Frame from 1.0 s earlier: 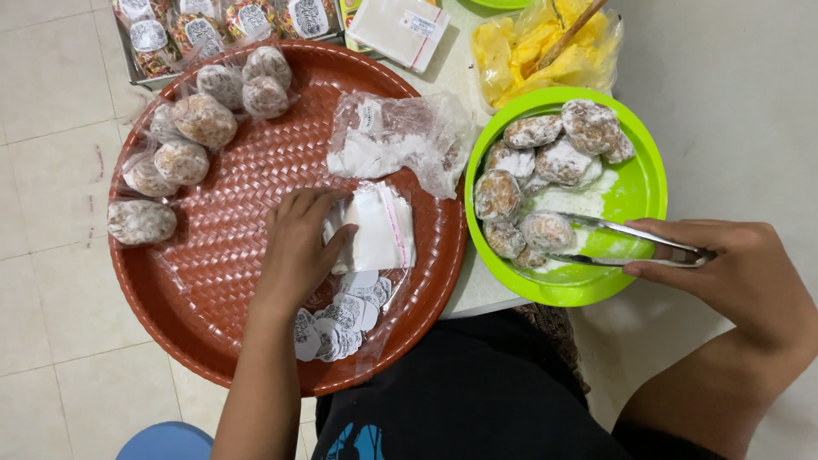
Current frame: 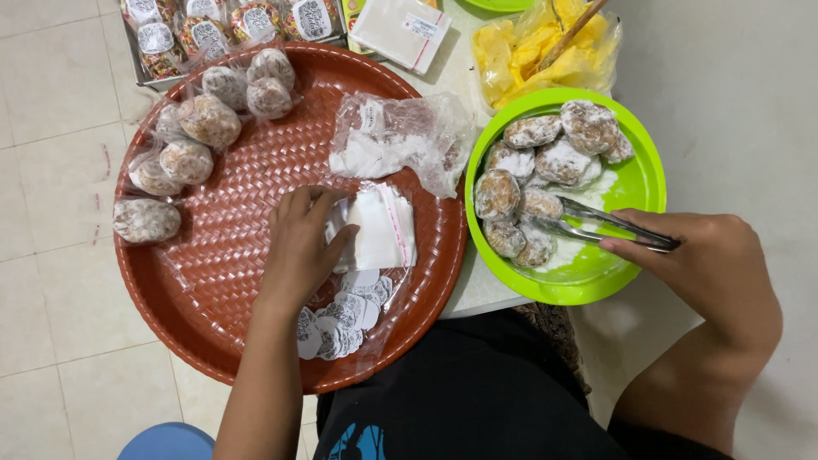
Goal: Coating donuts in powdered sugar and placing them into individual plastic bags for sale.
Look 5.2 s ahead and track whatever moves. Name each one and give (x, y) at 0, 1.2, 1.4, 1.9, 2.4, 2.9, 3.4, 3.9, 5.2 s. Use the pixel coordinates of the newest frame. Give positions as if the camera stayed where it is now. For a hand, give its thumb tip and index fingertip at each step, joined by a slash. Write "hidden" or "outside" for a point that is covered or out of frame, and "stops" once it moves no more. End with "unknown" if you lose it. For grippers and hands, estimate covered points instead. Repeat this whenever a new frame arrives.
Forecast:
metal tongs: (603, 226) (639, 220) (637, 219) (633, 221) (631, 219) (630, 219) (635, 219) (630, 204) (625, 211)
powdered sugar donut: (541, 208) (559, 194) (557, 194) (555, 199) (552, 196) (550, 197) (553, 194) (553, 170) (550, 182)
left hand: (353, 232)/(348, 197) (337, 217)/(336, 196) (338, 212)/(333, 201) (333, 208)/(328, 182) (373, 233)/(365, 210) (380, 227)/(374, 215) (360, 221)/(360, 208) (349, 218)/(337, 201) (363, 213)/(354, 210)
right hand: (613, 248)/(621, 217) (648, 234)/(662, 198) (645, 237)/(657, 199) (642, 240)/(652, 203) (639, 238)/(647, 200) (638, 235)/(648, 199) (640, 236)/(648, 200) (634, 223)/(653, 186) (631, 233)/(646, 194)

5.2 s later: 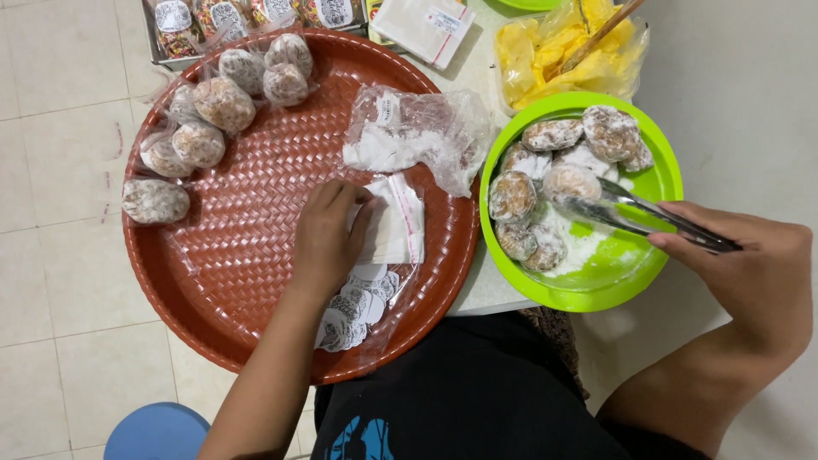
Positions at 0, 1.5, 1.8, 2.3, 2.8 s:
metal tongs: (648, 218) (651, 220) (652, 219) (633, 251) (621, 244)
powdered sugar donut: (571, 185) (574, 186) (575, 186) (558, 230) (554, 219)
small clear plastic bag: hidden (356, 212) (357, 205) (368, 205) (372, 200)
left hand: (379, 205)/(370, 201) (332, 185)/(347, 208) (329, 186)/(341, 195) (346, 192)/(347, 183) (358, 195)/(353, 185)
right hand: (652, 241)/(671, 202) (659, 240)/(674, 205) (661, 240)/(675, 204) (648, 273)/(649, 237) (630, 261)/(633, 230)

